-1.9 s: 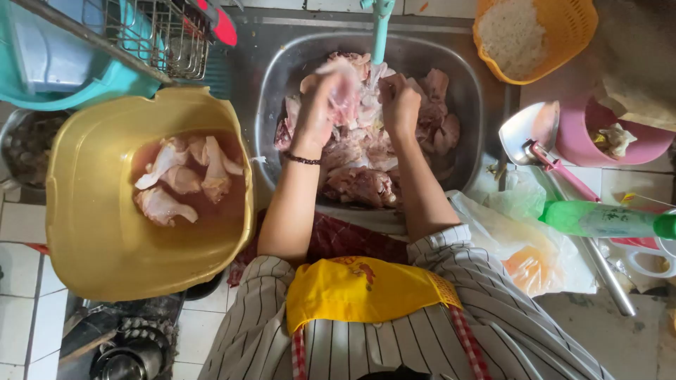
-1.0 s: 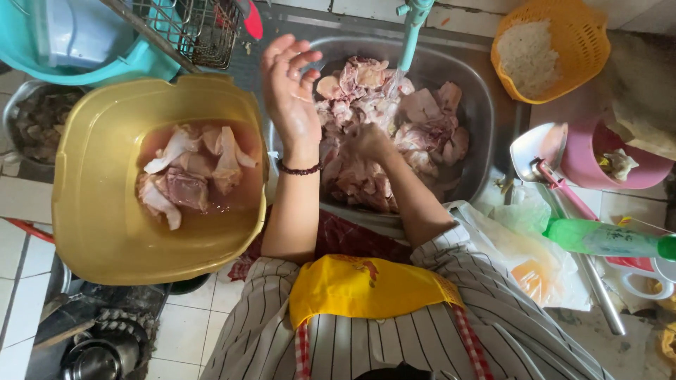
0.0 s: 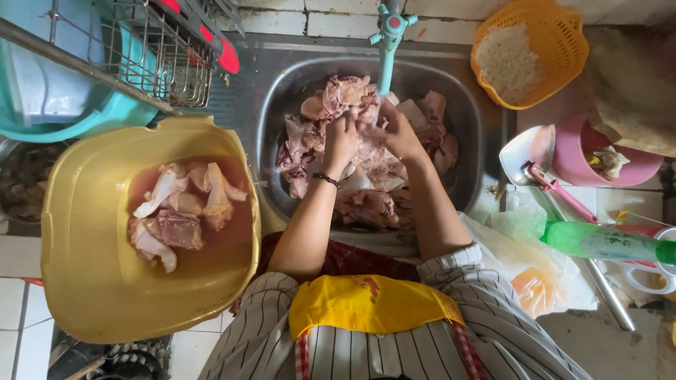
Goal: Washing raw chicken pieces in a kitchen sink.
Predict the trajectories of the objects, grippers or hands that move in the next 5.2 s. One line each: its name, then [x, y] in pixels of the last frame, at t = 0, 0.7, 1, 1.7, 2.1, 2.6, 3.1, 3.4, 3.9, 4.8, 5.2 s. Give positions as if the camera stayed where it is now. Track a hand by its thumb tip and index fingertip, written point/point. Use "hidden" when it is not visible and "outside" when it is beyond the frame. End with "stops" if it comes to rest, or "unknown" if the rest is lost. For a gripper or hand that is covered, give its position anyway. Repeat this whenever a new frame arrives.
large pale chicken thigh: [364, 121] [350, 113] [351, 114] [355, 121] [357, 128] [348, 120] [337, 113] [328, 107] [366, 116] [379, 124] [375, 137]
left hand: [358, 111]/[363, 125] [361, 106]/[338, 98] [359, 117]/[343, 105] [361, 134]/[349, 126] [357, 123]/[342, 121] [349, 125]/[336, 117] [343, 112]/[327, 110] [336, 106]/[329, 96] [381, 119]/[356, 102] [386, 125]/[378, 121] [382, 125]/[379, 126]
right hand: [349, 129]/[361, 116] [376, 120]/[370, 119] [372, 127]/[372, 121] [365, 130]/[373, 132] [379, 122]/[372, 131] [360, 129]/[369, 130] [356, 134]/[355, 139] [369, 128]/[376, 116] [375, 109]/[377, 97] [387, 99]/[379, 114] [384, 109]/[379, 121]

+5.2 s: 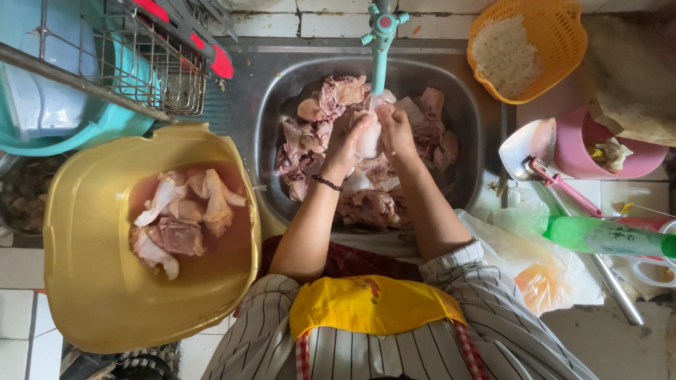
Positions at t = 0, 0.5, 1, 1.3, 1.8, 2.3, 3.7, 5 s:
large pale chicken thigh: [369, 133] [360, 137] [370, 116] [372, 114] [368, 133] [376, 133] stops
left hand: [374, 120]/[372, 122] [357, 122]/[358, 123] [366, 108]/[367, 113] [368, 102]/[374, 112] [366, 108]/[374, 107] [373, 116]/[375, 123] [382, 117]/[376, 102] [375, 113]/[372, 113]
right hand: [377, 105]/[372, 117] [370, 107]/[366, 117] [365, 96]/[366, 97] [372, 105]/[373, 101] [373, 107]/[367, 103] [394, 106]/[384, 113] [397, 108]/[409, 118] [394, 103]/[399, 114]

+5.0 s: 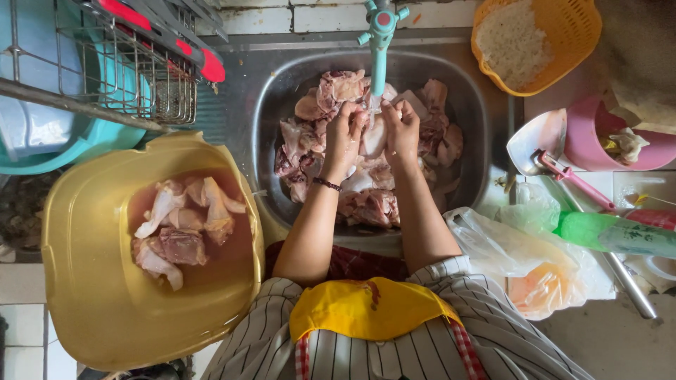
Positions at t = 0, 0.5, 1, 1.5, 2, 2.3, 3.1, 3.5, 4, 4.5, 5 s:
large pale chicken thigh: [373, 132] [374, 132] [375, 131] [376, 129] [371, 137] [364, 140] [352, 138] [350, 139] [364, 142] [354, 136] [357, 131]
left hand: [365, 114]/[363, 114] [364, 115]/[365, 116] [386, 125]/[372, 115] [386, 131]/[380, 124] [375, 116]/[370, 135] [357, 110]/[369, 122] [345, 110]/[349, 122] [346, 109]/[351, 120] [362, 113]/[367, 126] [349, 109]/[355, 125] [342, 107]/[351, 125]
right hand: [386, 101]/[393, 112] [389, 100]/[393, 115] [386, 102]/[392, 114] [392, 103]/[397, 116] [377, 105]/[379, 120] [386, 99]/[376, 117] [357, 114]/[360, 123] [346, 122]/[352, 117] [363, 123]/[366, 116] [352, 113]/[351, 114] [372, 110]/[361, 113]

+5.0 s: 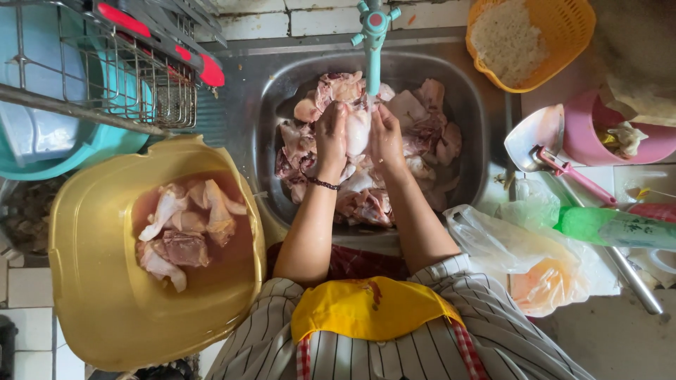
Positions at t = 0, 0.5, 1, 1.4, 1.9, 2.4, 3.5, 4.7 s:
large pale chicken thigh: [358, 130] [356, 133] [353, 145] [349, 146] [350, 148] [346, 145] [367, 132] [359, 122]
left hand: [343, 106]/[351, 124] [347, 106]/[354, 119] [354, 115]/[356, 123] [347, 115]/[351, 123] [355, 117]/[359, 121] [346, 117]/[351, 122] [366, 113]/[364, 113] [369, 141]/[359, 111]
right hand: [373, 108]/[362, 112] [365, 109]/[371, 110] [378, 104]/[378, 118] [354, 124]/[363, 118] [353, 128]/[359, 123] [355, 128]/[356, 125] [373, 106]/[374, 129] [380, 100]/[368, 99]

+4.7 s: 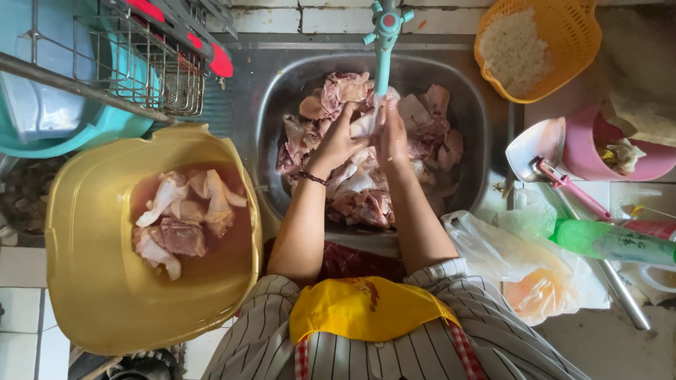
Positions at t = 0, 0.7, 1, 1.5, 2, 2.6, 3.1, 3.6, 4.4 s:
large pale chicken thigh: [365, 123] [315, 105] [145, 161] [172, 185] stops
raw chicken drumstick: hidden hidden [323, 188] [353, 105] [373, 122] [365, 129] [359, 122] [347, 119] [358, 129]
left hand: [377, 142]/[369, 112] [307, 121]/[299, 85] [141, 204]/[129, 166] [344, 112]/[332, 97] [380, 139]/[369, 143] [356, 124]/[365, 138] [344, 105]/[358, 128] [331, 109]/[349, 126] [355, 118]/[356, 119]
right hand: [390, 103]/[378, 102] [336, 156]/[336, 151] [334, 197]/[315, 178] [342, 113]/[352, 103] [385, 97]/[381, 110] [376, 96]/[368, 104] [380, 91]/[368, 97] [341, 121]/[351, 96] [351, 111]/[358, 131]

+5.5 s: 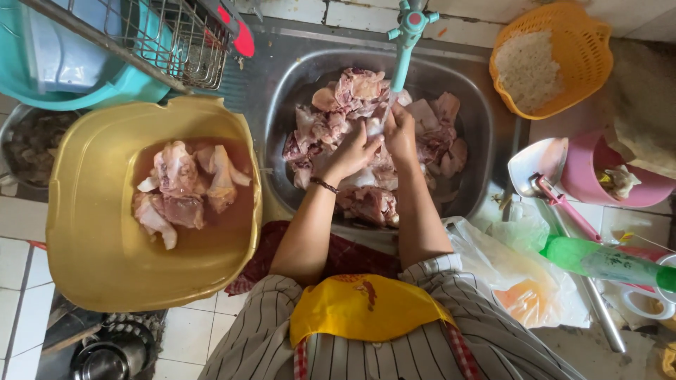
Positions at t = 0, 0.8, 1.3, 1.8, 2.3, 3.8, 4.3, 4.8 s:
raw chicken drumstick: [374, 129] [374, 146] [387, 148] [377, 142] [366, 138] [356, 134] [357, 139] [356, 142]
left hand: [386, 142]/[366, 121] [380, 126]/[368, 126] [389, 136]/[381, 133] [402, 139]/[374, 111] [374, 148]/[380, 99] [366, 139]/[364, 122] [364, 141]/[362, 130] [367, 141]/[361, 135]
right hand: [383, 105]/[374, 109] [382, 109]/[377, 119] [389, 113]/[383, 123] [387, 106]/[377, 116] [371, 114]/[374, 114] [358, 130]/[362, 104] [362, 126]/[364, 114] [365, 126]/[366, 124]

